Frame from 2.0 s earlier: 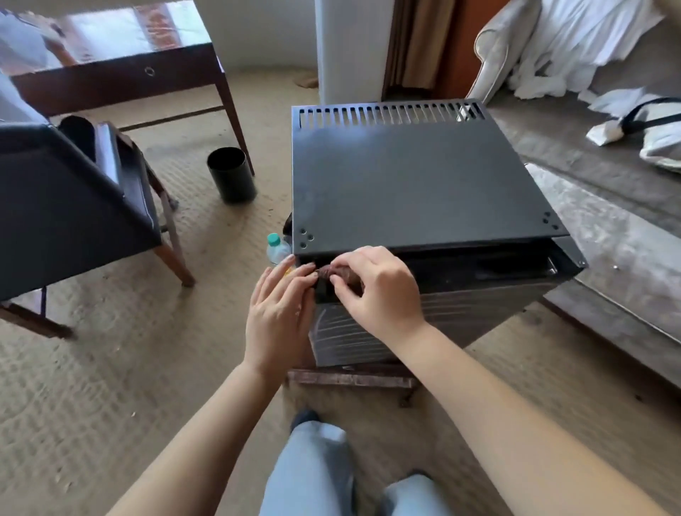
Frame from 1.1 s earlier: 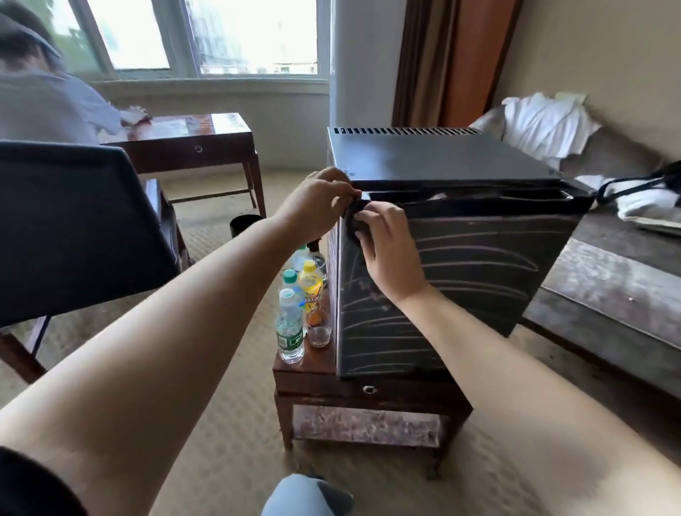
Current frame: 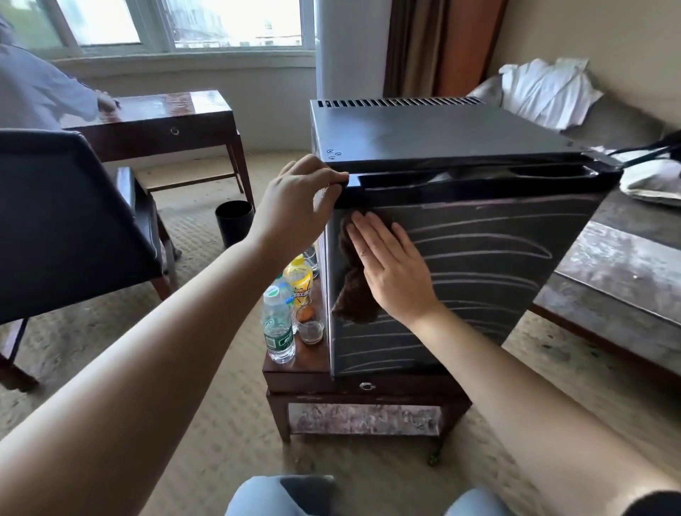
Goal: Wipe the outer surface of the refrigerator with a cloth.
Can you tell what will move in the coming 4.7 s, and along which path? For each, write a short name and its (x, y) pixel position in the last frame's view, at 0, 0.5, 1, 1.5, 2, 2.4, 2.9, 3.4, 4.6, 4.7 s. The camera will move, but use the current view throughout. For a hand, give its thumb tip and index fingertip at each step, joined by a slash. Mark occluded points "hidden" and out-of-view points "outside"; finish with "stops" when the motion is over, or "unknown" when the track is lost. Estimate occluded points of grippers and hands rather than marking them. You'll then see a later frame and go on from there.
brown cloth: (356, 277) (461, 268) (416, 277) (537, 260) (489, 272) (578, 243) (540, 298) (501, 323) (446, 320) (453, 321)
left hand: (336, 184)/(346, 175) (367, 192)/(357, 180) (393, 186)/(383, 174) (477, 188)/(476, 168) (476, 191)/(476, 167) (475, 189)/(474, 168) (474, 191)/(475, 169) (475, 189)/(477, 169) (381, 206)/(382, 182) (380, 208)/(383, 183)
right hand: (367, 253)/(354, 223) (488, 247)/(480, 210) (441, 248)/(440, 212) (574, 237)/(602, 194) (503, 258)/(502, 220) (607, 218)/(590, 206) (561, 283)/(542, 272) (516, 311)/(501, 306) (460, 302)/(450, 299) (460, 297)/(446, 295)

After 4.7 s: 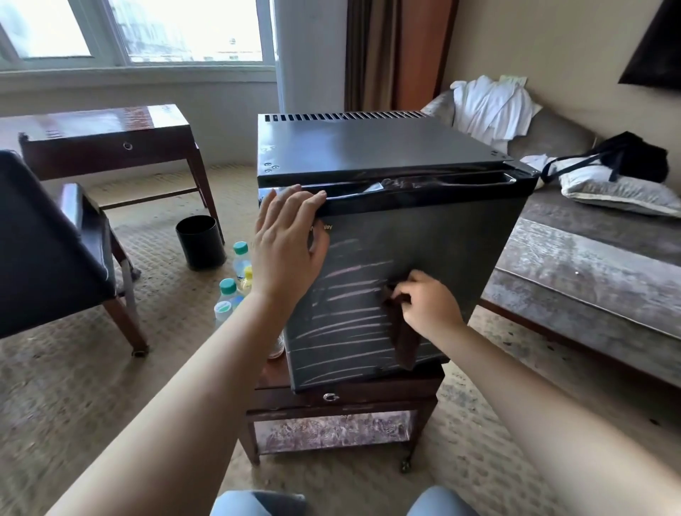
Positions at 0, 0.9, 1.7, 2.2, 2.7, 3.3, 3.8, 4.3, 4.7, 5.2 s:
brown cloth: (401, 325) (354, 268) (330, 332) (308, 311) (290, 309) (302, 373) (303, 424) (321, 411) (300, 405) (305, 367)
left hand: (315, 218)/(318, 195) (277, 229)/(280, 190) (271, 236)/(282, 191) (265, 242)/(281, 190) (250, 287)/(256, 287) (267, 363)/(272, 355) (285, 389)/(292, 381) (286, 400)/(277, 388) (272, 390)/(268, 383) (273, 391)/(273, 385)
right hand: (407, 301)/(393, 300) (376, 243)/(363, 230) (338, 323)/(325, 315) (316, 290)/(304, 285) (302, 277)/(288, 270) (311, 358)/(299, 351) (313, 413)/(314, 387) (325, 392)/(331, 376) (299, 373)/(295, 373) (326, 336)/(322, 334)

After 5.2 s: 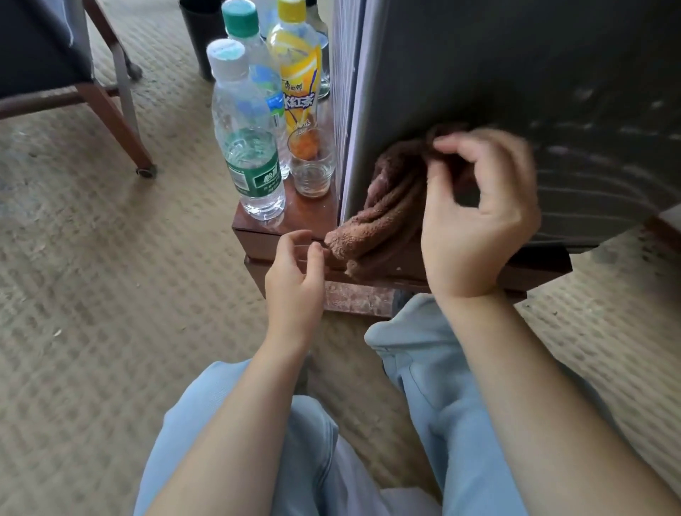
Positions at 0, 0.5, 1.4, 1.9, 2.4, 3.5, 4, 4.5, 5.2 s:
brown cloth: (388, 211) (379, 246) (433, 226) (436, 246) (573, 139) (536, 226) (521, 245) (591, 205) (569, 240)
left hand: (314, 244)/(314, 234) (323, 241)/(331, 234) (373, 252)/(374, 243) (397, 242)/(401, 226) (422, 236)/(430, 220) (464, 247)/(474, 233) (492, 235)/(501, 223) (561, 199)/(586, 186) (545, 235)/(561, 226)
right hand: (449, 153)/(444, 146) (390, 247)/(387, 227) (456, 224)/(435, 214) (448, 262)/(432, 250) (619, 139)/(601, 117) (556, 224)/(540, 210) (539, 252)/(523, 241) (617, 209)/(595, 197) (594, 246)/(580, 232)

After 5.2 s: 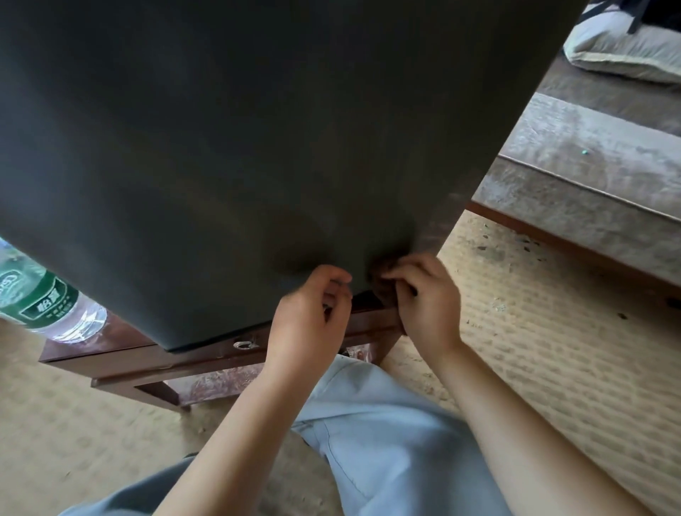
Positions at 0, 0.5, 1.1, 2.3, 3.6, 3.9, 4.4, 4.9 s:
brown cloth: (383, 281) (442, 212) (468, 214) (321, 342) (188, 402) (148, 377) (138, 403) (139, 371)
left hand: (338, 291)/(349, 279) (355, 298)/(367, 288) (360, 307)/(371, 299) (150, 375)/(155, 363) (99, 373)/(110, 368) (89, 373)/(100, 369) stops
right hand: (406, 280)/(388, 272) (476, 201)/(457, 189) (500, 212)/(482, 197) (324, 328)/(310, 315) (196, 394)/(188, 360) (159, 370)/(157, 332) (152, 399)/(140, 362) (160, 352)/(144, 332)

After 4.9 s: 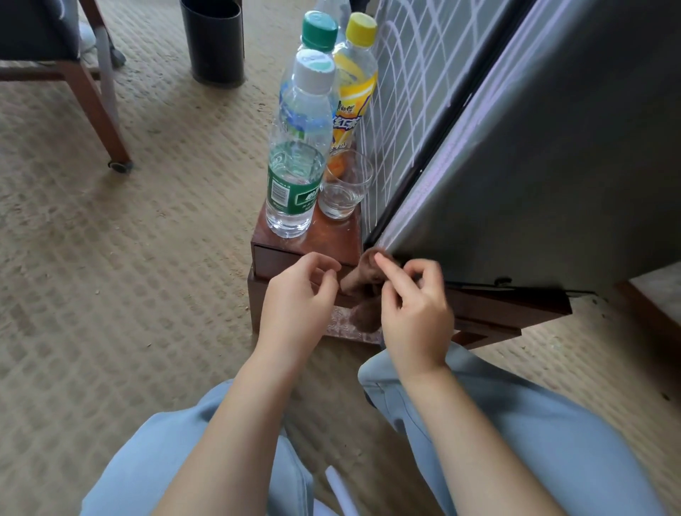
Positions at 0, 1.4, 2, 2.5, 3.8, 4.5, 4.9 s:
brown cloth: (366, 285) hidden hidden hidden outside outside outside

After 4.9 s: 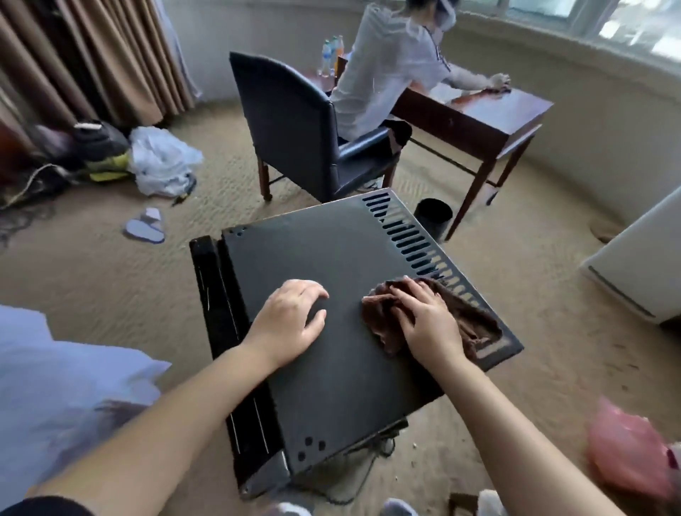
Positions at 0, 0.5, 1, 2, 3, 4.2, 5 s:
brown cloth: (426, 316) (477, 367) (440, 444) (457, 401) (492, 381) (452, 400) (387, 439)
left hand: (323, 313)/(323, 303) (339, 422)/(331, 408) outside/(352, 501) (453, 426)/(462, 404) (451, 394)/(452, 377) (354, 465)/(343, 446) outside/(266, 483)
right hand: (394, 306)/(392, 285) (457, 377)/(447, 360) (458, 435)/(448, 420) (460, 394)/(455, 390) (512, 371)/(499, 366) (471, 386)/(464, 378) (406, 428)/(390, 416)

